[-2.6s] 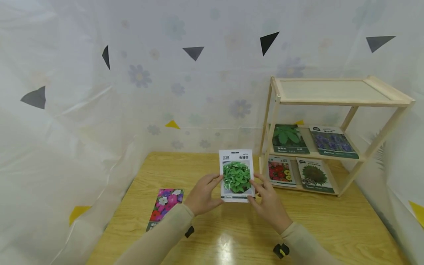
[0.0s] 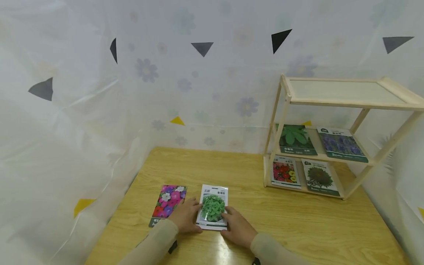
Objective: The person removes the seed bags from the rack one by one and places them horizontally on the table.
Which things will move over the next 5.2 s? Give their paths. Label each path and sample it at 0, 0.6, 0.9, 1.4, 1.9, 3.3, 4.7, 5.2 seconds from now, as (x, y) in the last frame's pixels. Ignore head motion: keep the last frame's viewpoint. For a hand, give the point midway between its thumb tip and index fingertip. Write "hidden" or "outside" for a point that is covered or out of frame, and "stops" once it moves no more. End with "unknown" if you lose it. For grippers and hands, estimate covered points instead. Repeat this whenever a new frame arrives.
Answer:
white mint seed packet: (213, 207) (208, 208) (205, 208) (202, 209) (197, 209) stops
left hand: (205, 218) (201, 220) (198, 220) (194, 220) (191, 221) (190, 219) (225, 195) (242, 184)
right hand: (222, 223) (218, 224) (216, 224) (212, 224) (208, 224) (207, 226) (251, 197) (267, 183)

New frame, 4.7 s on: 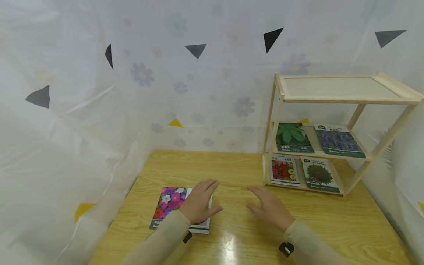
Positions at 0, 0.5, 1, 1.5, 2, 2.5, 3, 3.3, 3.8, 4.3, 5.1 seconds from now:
left hand: (223, 195) (240, 184) (262, 174) (283, 166) (295, 158) (297, 154) (293, 151) (292, 153) (293, 153) (292, 155) (292, 157)
right hand: (249, 196) (264, 182) (283, 169) (298, 157) stops

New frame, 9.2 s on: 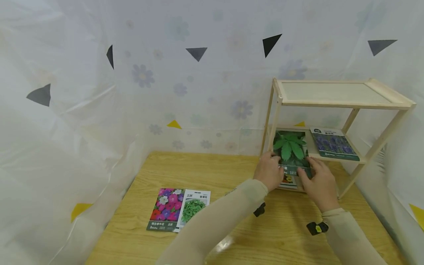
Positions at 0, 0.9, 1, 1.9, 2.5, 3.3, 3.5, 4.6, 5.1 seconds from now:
dark green leaf seed packet: (291, 153) (290, 165) (290, 166) (288, 170) (287, 173) (286, 176) (286, 177) (277, 185) (270, 189)
left hand: (284, 163) (279, 162) (279, 162) (277, 166) (276, 168) (276, 173) (275, 173) (267, 181) (260, 185)
right hand: (305, 163) (305, 166) (305, 167) (303, 170) (302, 173) (301, 178) (301, 179) (292, 186) (284, 189)

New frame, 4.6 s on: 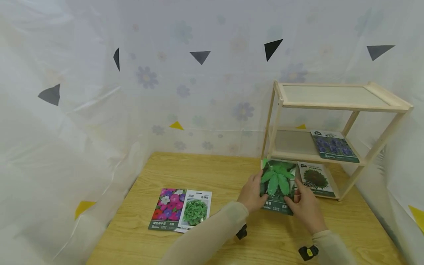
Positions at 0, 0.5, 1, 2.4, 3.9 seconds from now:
dark green leaf seed packet: (278, 185) (271, 189) (264, 192) (237, 206) (224, 214)
left hand: (268, 182) (261, 186) (255, 189) (231, 204) (218, 212)
right hand: (292, 187) (285, 190) (276, 194) (249, 207) (235, 217)

